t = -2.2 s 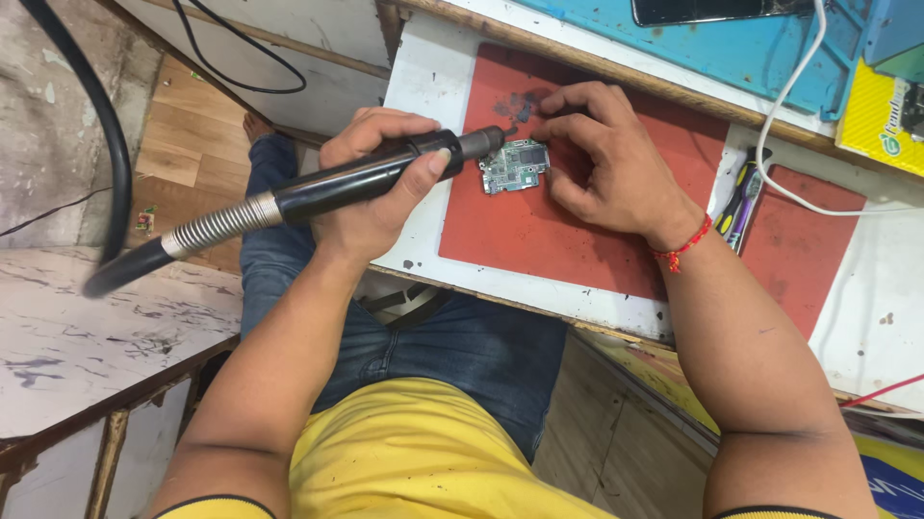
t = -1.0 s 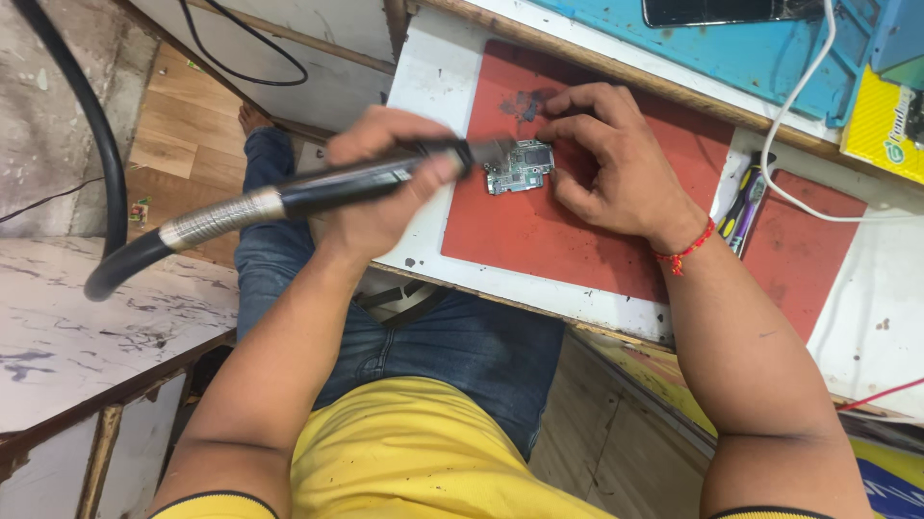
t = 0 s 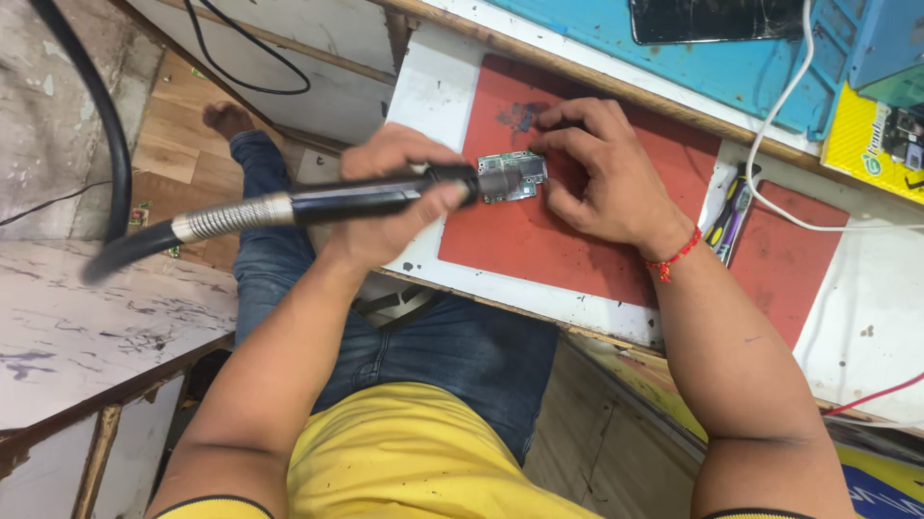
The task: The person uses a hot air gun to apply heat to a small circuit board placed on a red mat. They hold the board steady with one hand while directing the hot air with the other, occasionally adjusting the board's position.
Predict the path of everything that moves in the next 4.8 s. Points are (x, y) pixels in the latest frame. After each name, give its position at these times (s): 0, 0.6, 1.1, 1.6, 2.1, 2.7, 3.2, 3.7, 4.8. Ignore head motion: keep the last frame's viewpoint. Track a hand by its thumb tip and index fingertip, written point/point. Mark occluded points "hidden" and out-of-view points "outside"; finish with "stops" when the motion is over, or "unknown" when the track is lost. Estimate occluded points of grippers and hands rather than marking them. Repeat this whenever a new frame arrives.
black hot air gun: (378, 198) (367, 184) (352, 178) (364, 183) (368, 195) (368, 183) (365, 182) (375, 191) (373, 186)
left hand: (462, 193)/(454, 168) (448, 167)/(436, 147) (430, 147)/(419, 127) (445, 167)/(433, 145) (453, 190)/(441, 165) (446, 160)/(430, 131) (450, 164)/(436, 142) (459, 187)/(450, 162) (460, 177)/(448, 159)
right hand: (555, 181)/(540, 146) (550, 188)/(538, 153) (553, 172)/(544, 135) (544, 193)/(527, 140) (538, 195)/(532, 142) (538, 199)/(529, 145) (541, 194)/(534, 140) (546, 187)/(534, 134) (551, 184)/(538, 147)

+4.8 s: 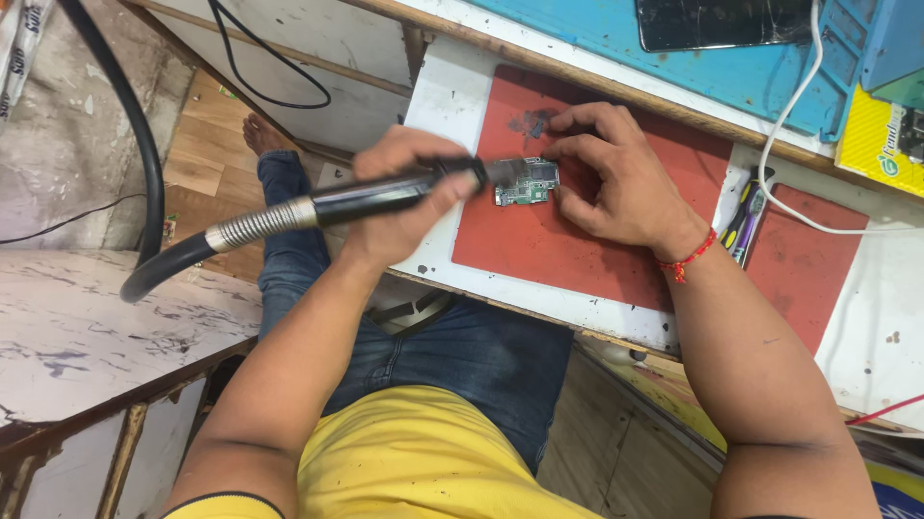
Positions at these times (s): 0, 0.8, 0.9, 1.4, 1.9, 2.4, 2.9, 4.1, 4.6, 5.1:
black hot air gun: (390, 193) (403, 207) (388, 189) (387, 191) (394, 202) (405, 208) (405, 208) (391, 194) (392, 194) (405, 212)
left hand: (474, 184)/(462, 166) (481, 200)/(470, 174) (466, 167)/(450, 143) (463, 174)/(450, 151) (477, 200)/(468, 176) (485, 207)/(475, 178) (482, 205)/(474, 177) (467, 174)/(451, 151) (470, 179)/(456, 157) (487, 214)/(474, 182)

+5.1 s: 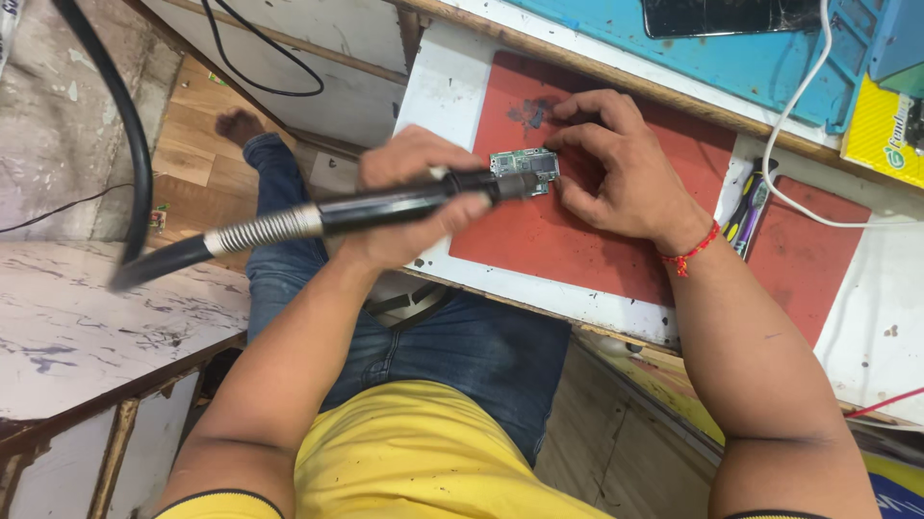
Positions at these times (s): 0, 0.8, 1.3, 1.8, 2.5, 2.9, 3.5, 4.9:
black hot air gun: (401, 203) (390, 197) (386, 186) (387, 185) (388, 192) (377, 179) (380, 191) (389, 194)
left hand: (485, 206)/(472, 173) (471, 186)/(459, 161) (467, 165)/(448, 141) (470, 171)/(456, 146) (475, 191)/(463, 167) (454, 159)/(446, 145) (458, 171)/(447, 159) (470, 185)/(455, 164)
right hand: (565, 182)/(552, 145) (565, 183)/(554, 146) (566, 184)/(554, 147) (565, 177)/(557, 137) (562, 176)/(553, 140) (551, 199)/(545, 138) stops

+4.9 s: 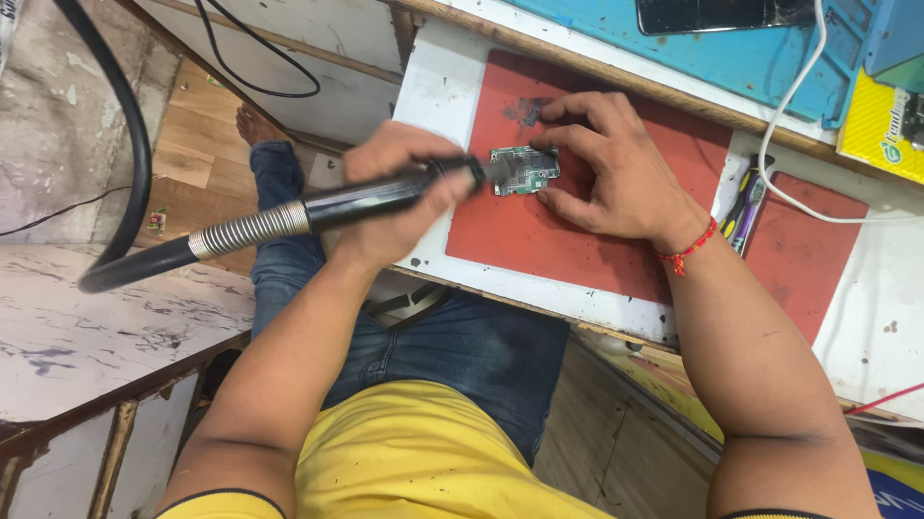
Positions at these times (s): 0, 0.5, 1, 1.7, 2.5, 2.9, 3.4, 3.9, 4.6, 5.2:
left hand: (466, 185)/(452, 164) (453, 154)/(439, 131) (460, 164)/(443, 143) (463, 169)/(451, 149) (452, 169)/(440, 150) (462, 184)/(451, 159) (461, 185)/(449, 163) (457, 168)/(444, 147) (463, 189)/(448, 167) (465, 184)/(450, 163)
right hand: (549, 196)/(538, 143) (546, 196)/(538, 143) (544, 192)/(539, 136) (560, 184)/(543, 141) (566, 167)/(557, 128) (553, 183)/(546, 130) (553, 182)/(546, 130) (554, 182)/(549, 131) (554, 188)/(540, 139) (554, 191)/(541, 139)

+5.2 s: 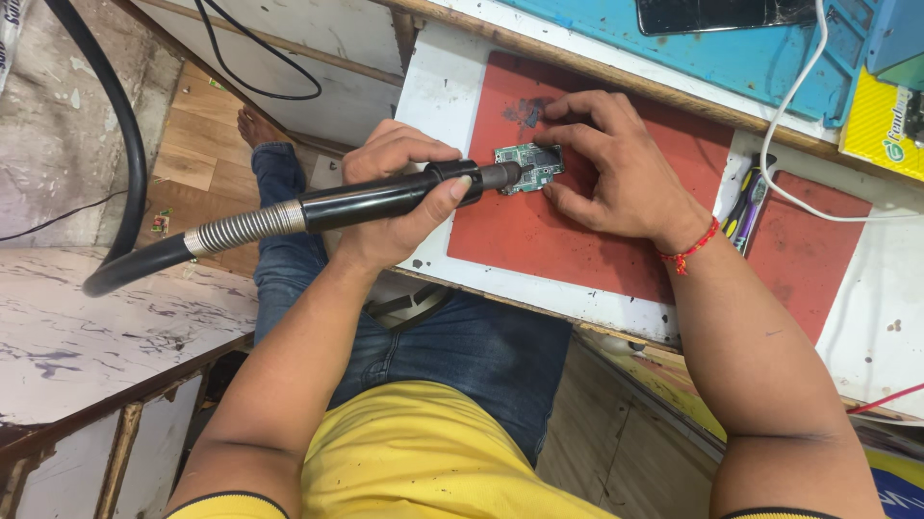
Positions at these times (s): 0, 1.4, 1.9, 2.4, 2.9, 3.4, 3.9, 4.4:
black hot air gun: (383, 198) (393, 193) (405, 206) (392, 199) (372, 197) (365, 214) (379, 219) (374, 252)
small green circuit board: (527, 167) (522, 175) (521, 170) (524, 164) (529, 166) (526, 169) (537, 179) (532, 206)
left hand: (467, 185)/(452, 164) (478, 195)/(467, 162) (486, 208)/(475, 169) (470, 192)/(458, 167) (449, 170)/(435, 148) (439, 186)/(428, 165) (454, 213)/(443, 184) (445, 248)/(440, 213)
right hand: (555, 191)/(542, 139) (559, 183)/(546, 140) (559, 182)/(548, 142) (556, 191)/(544, 135) (556, 197)/(548, 141) (548, 199)/(545, 143) (557, 216)/(560, 157) (550, 239)/(554, 184)

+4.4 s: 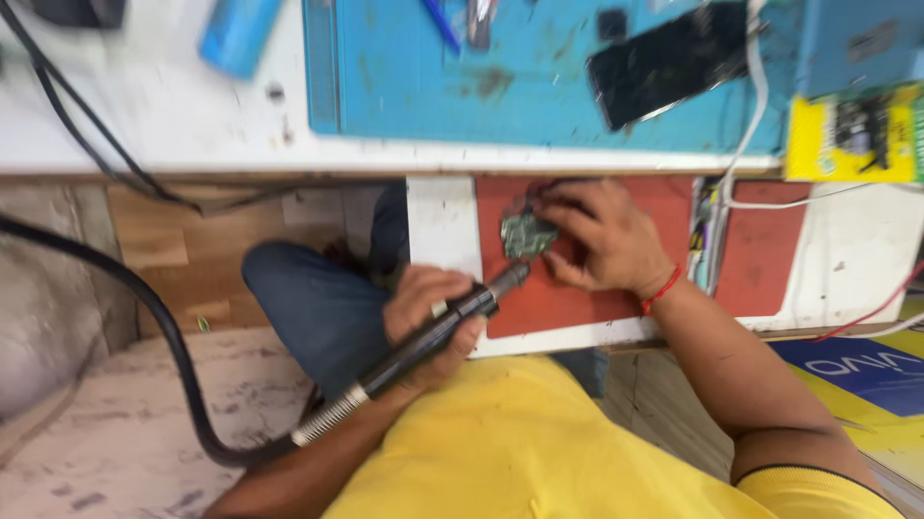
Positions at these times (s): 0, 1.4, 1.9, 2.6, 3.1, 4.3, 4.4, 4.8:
black hot air gun: (422, 345) (408, 304) (422, 312) (405, 314) (406, 299) (422, 300) (414, 291) (419, 290)
small green circuit board: (527, 234) (517, 201) (519, 206) (502, 220) (506, 212) (518, 218) (516, 221) (522, 227)
left hand: (478, 322)/(461, 288) (476, 284)/(459, 258) (474, 282)/(459, 260) (465, 275)/(443, 248) (475, 271)/(456, 251) (485, 279)/(467, 248) (487, 287)/(474, 262) (486, 275)/(467, 242)
right hand: (549, 257)/(542, 212) (546, 219)/(532, 178) (547, 224)/(535, 183) (534, 220)/(522, 186) (540, 216)/(531, 184) (548, 228)/(550, 198) (547, 232)/(549, 200) (553, 235)/(553, 204)

